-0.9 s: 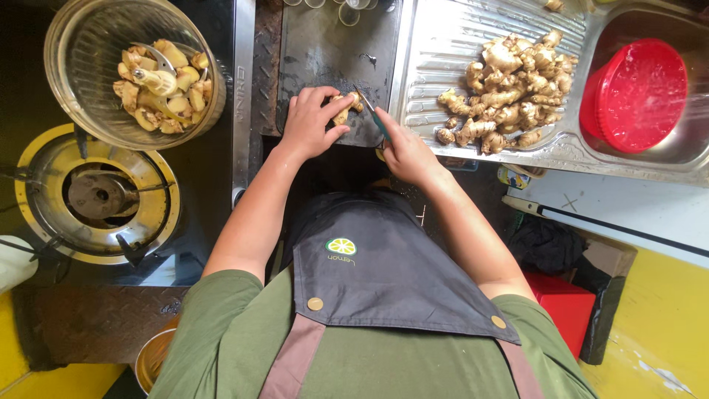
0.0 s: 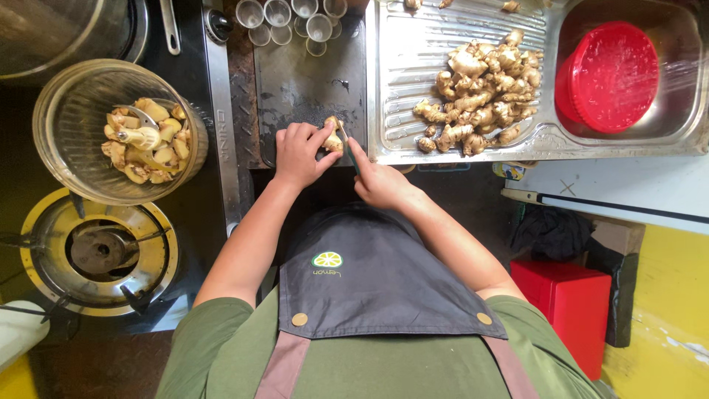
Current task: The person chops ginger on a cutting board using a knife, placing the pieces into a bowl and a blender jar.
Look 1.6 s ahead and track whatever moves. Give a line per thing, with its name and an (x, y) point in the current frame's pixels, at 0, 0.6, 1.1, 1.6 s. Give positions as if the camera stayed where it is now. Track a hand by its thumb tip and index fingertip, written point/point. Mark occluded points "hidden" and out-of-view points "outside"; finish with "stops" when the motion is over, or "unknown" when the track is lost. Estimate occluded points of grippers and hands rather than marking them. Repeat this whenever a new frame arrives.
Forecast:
right hand: (359, 182)/(355, 136) (359, 180)/(355, 133) (388, 175)/(367, 137) (367, 179)/(356, 137)

